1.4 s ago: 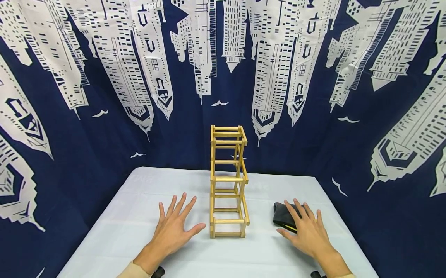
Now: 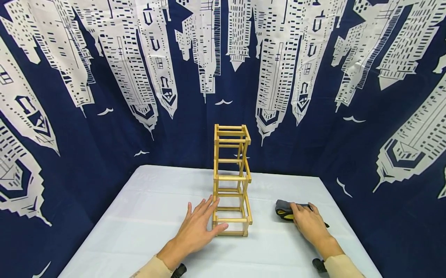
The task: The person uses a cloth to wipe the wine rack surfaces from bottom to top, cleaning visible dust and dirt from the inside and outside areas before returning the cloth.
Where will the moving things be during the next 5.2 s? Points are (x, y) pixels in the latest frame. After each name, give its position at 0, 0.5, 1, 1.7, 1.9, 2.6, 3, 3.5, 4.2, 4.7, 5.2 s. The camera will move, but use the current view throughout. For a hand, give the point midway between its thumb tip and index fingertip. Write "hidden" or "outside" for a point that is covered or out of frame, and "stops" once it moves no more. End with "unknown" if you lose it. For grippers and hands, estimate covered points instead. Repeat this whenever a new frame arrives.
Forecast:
gray and yellow cleaning cloth: (293, 211) (284, 221) (283, 228) (283, 224) (285, 221) (287, 224) (289, 214) (286, 208) (288, 207) (281, 207) (280, 218)
right hand: (298, 214) (282, 227) (275, 217) (273, 224) (273, 231) (288, 206) (299, 180) (293, 170) (293, 163) (289, 177) (279, 214)

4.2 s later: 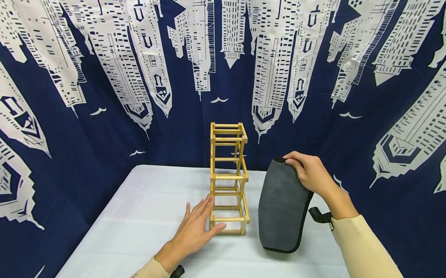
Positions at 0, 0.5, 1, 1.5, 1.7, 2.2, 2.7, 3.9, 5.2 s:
gray and yellow cleaning cloth: (284, 205) (277, 205) (276, 217) (274, 217) (272, 217) (272, 218) (270, 218) (240, 227) (230, 243)
right hand: (289, 161) (286, 174) (276, 212) (272, 216) (270, 219) (270, 221) (269, 218) (240, 234) (236, 242)

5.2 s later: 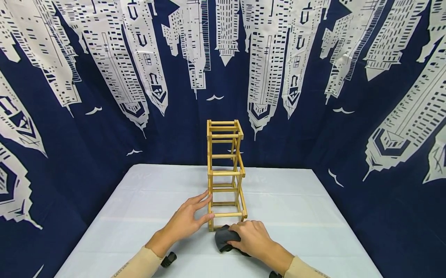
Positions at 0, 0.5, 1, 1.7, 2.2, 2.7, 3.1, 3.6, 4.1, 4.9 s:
gray and yellow cleaning cloth: (228, 239) (239, 236) (217, 235) (217, 229) (220, 227) (242, 228) (266, 225) (252, 231) (251, 233) (252, 212)
right hand: (234, 237) (245, 233) (223, 233) (224, 228) (225, 225) (247, 227) (268, 222) (252, 221) (251, 227) (257, 209)

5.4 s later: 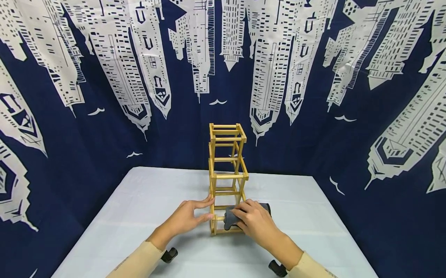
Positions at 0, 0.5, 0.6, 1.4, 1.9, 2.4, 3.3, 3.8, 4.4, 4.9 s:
gray and yellow cleaning cloth: (239, 217) (224, 218) (225, 219) (232, 213) (220, 212) (220, 208) (250, 203) (250, 206) (254, 208) (255, 212)
left hand: (220, 208) (218, 207) (218, 207) (215, 211) (214, 215) (214, 214) (217, 210) (219, 212) (215, 184) (221, 172)
right hand: (239, 217) (224, 219) (226, 220) (233, 209) (218, 207) (218, 204) (247, 196) (249, 199) (251, 202) (253, 206)

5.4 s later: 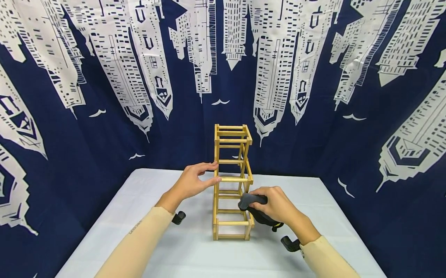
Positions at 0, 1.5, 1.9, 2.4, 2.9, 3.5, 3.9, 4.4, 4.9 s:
gray and yellow cleaning cloth: (256, 208) (249, 182) (246, 182) (227, 181) (240, 182) (246, 183) (257, 175) (254, 170) (256, 175)
left hand: (224, 173) (223, 196) (223, 209) stops
right hand: (255, 203) (253, 185) (249, 184) (229, 182) (244, 181) (252, 187) (262, 170) (255, 164) (255, 168)

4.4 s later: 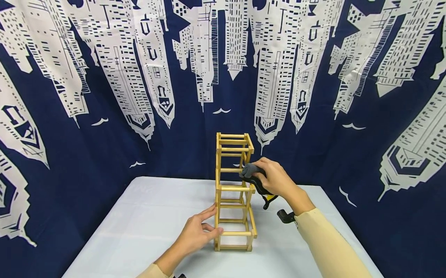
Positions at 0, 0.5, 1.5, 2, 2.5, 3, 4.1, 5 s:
gray and yellow cleaning cloth: (256, 178) (258, 183) (224, 186) (220, 175) (224, 186) (223, 187) (219, 170) (248, 160)
right hand: (257, 172) (257, 176) (223, 179) (221, 171) (222, 181) (223, 182) (223, 165) (254, 160)

